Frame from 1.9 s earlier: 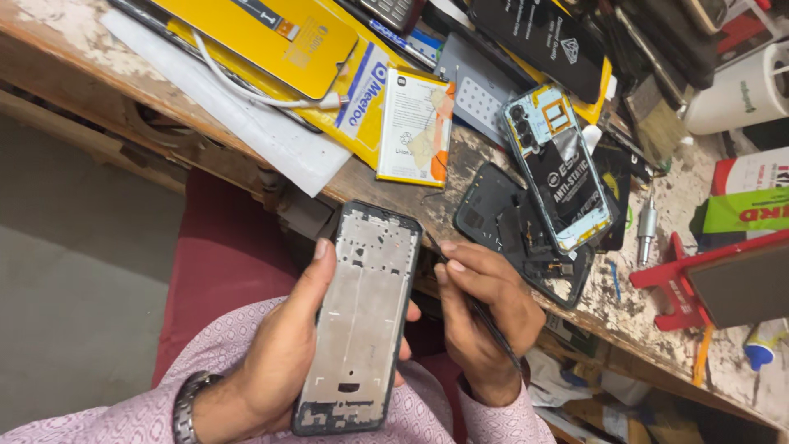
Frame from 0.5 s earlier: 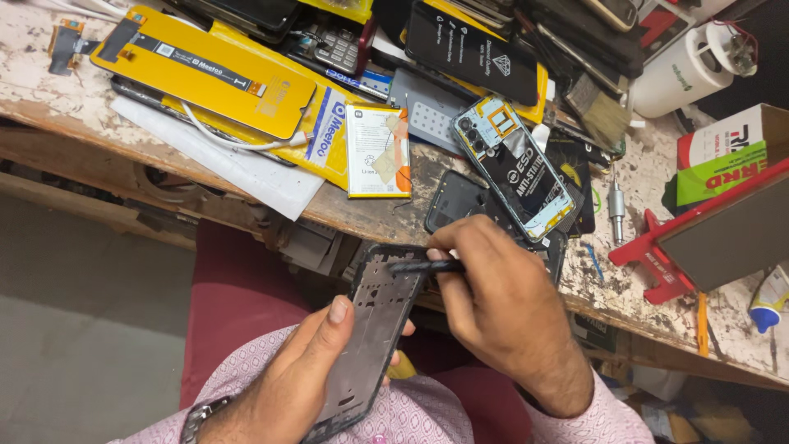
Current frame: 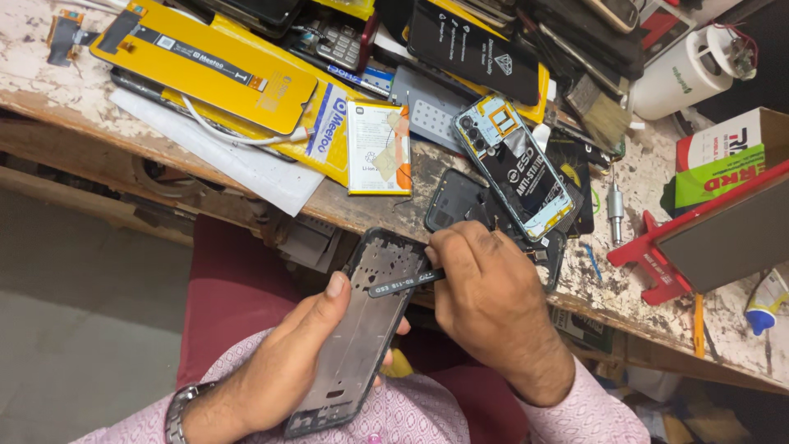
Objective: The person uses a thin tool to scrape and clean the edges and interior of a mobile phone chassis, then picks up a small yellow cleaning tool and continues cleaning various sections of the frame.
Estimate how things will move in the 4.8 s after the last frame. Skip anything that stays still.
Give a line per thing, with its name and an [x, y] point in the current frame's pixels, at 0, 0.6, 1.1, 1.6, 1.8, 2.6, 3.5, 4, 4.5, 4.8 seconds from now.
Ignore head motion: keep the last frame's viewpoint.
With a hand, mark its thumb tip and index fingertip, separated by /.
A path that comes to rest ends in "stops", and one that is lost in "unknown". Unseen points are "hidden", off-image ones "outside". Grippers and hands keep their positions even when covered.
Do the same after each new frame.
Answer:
phone chassis with silver plate and black rim: [357, 333] [354, 324] [354, 318] [363, 286] [363, 282] [364, 263] [350, 264] stops
black tweezers: [425, 279] [472, 264] [517, 258] [555, 301] [540, 300] [468, 289] [451, 309] [439, 299] [436, 290] [421, 282]
left hand: [334, 275]/[397, 329] [314, 260]/[398, 293] [305, 247]/[401, 275] [327, 275]/[371, 239] [332, 280]/[365, 234] [345, 253]/[368, 226] [370, 266]/[375, 252] stops
right hand: [444, 261]/[438, 241] [452, 242]/[457, 248] [478, 246]/[469, 247] [577, 285]/[496, 268] [508, 274]/[491, 264] [427, 277]/[435, 254] [421, 284]/[419, 265] [408, 274]/[404, 257] [407, 267]/[400, 251] [392, 259]/[383, 241]

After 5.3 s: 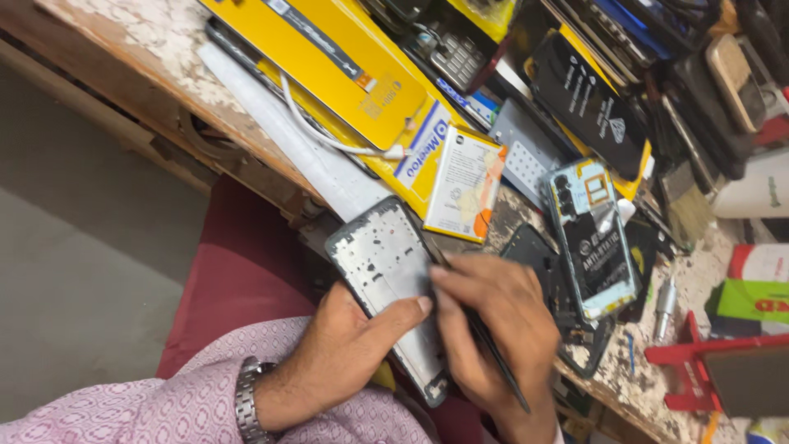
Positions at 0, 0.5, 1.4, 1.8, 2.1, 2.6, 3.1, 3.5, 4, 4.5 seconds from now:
phone chassis with silver plate and black rim: [392, 296] [394, 301] [395, 300] [399, 294] [398, 289] [399, 287] [397, 287] [395, 285] stops
black tweezers: [475, 323] [455, 291] [459, 284] [550, 364] [534, 401] [531, 403] [519, 395] [518, 393] [537, 417] [529, 398]
right hand: [438, 286]/[438, 267] [420, 254]/[416, 235] [420, 253]/[414, 234] [512, 324]/[508, 306] [506, 366]/[519, 348] [501, 368]/[513, 354] [491, 357]/[500, 345] [488, 351]/[498, 339] [504, 366]/[511, 356] [501, 358]/[508, 350]

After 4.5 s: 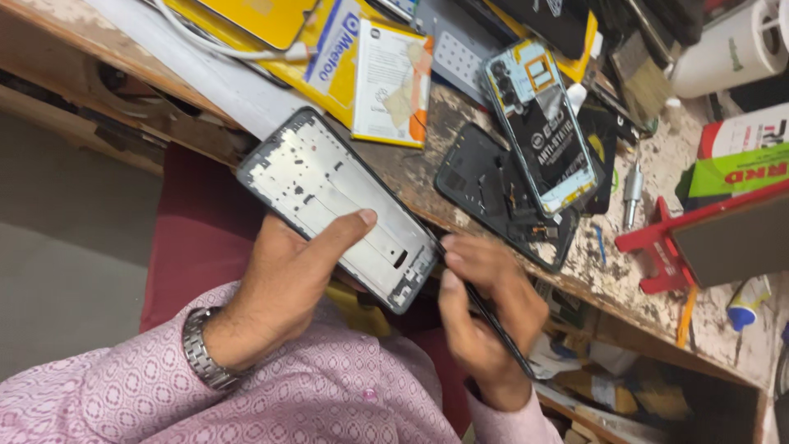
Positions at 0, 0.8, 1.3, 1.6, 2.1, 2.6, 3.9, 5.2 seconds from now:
phone chassis with silver plate and black rim: [340, 210] [347, 221] [338, 218] [330, 216] [337, 215] [338, 212] [320, 239] [315, 253]
black tweezers: [483, 308] [481, 317] [479, 314] [467, 308] [484, 332] [495, 337] [450, 285] [466, 313]
left hand: [363, 220]/[363, 202] [366, 227]/[367, 209] [361, 225]/[364, 208] [358, 224]/[358, 206] [358, 223]/[358, 205] [358, 222]/[359, 204] [385, 281]/[316, 133] [406, 294]/[319, 181]
right hand: [455, 274]/[459, 265] [444, 274]/[450, 266] [443, 264]/[447, 259] [436, 261]/[440, 256] [451, 281]/[456, 276] [465, 295]/[474, 291] [419, 256]/[430, 246] [435, 260]/[446, 249]

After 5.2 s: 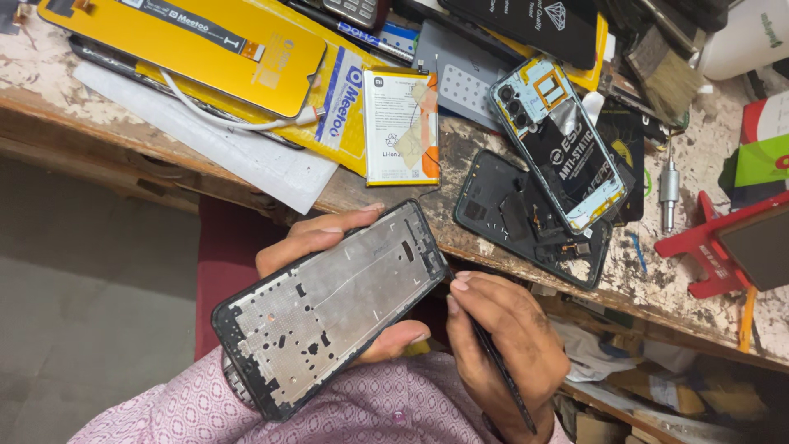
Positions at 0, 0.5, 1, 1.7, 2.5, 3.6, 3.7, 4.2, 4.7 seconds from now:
phone chassis with silver plate and black rim: [330, 306] [334, 298] [327, 288] [324, 291] [329, 303] [344, 325] [342, 323] [344, 323] [356, 318]
black tweezers: [489, 350] [489, 335] [474, 285] [477, 259] [498, 341] [520, 333] [514, 355] [515, 360] [487, 351]
left hand: [425, 336]/[328, 236] [426, 325]/[332, 228] [414, 310]/[326, 220] [410, 309]/[321, 225] [415, 320]/[327, 238] [419, 338]/[344, 286] [417, 340]/[343, 286] [409, 364]/[342, 289] [403, 367]/[346, 289]
right hand: [453, 294]/[463, 285] [450, 285]/[459, 273] [441, 249]/[451, 237] [431, 225]/[434, 215] [462, 294]/[472, 282] [469, 301]/[474, 292] [457, 319]/[462, 310] [449, 332]/[451, 324] [442, 347]/[440, 337]

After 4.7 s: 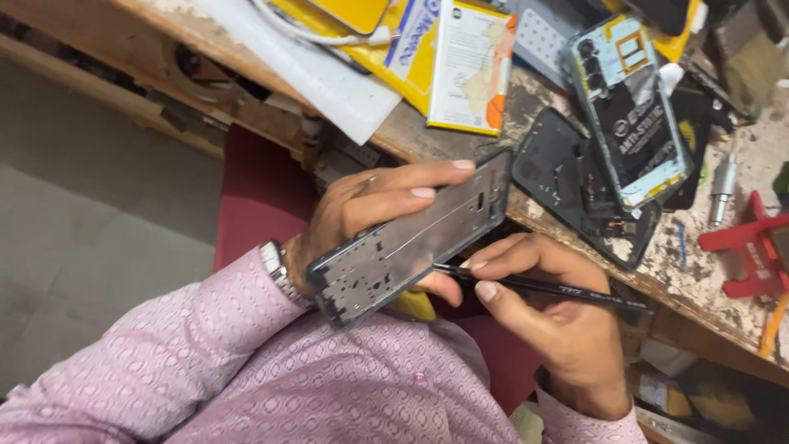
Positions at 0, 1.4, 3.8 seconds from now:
phone chassis with silver plate and black rim: [413, 241] [605, 296] [340, 139]
black tweezers: [542, 287] hidden outside
left hand: [446, 301]/[416, 201] [595, 422]/[669, 165] [271, 124]/[406, 141]
right hand: [482, 293]/[481, 283] [719, 261]/[758, 233] unknown

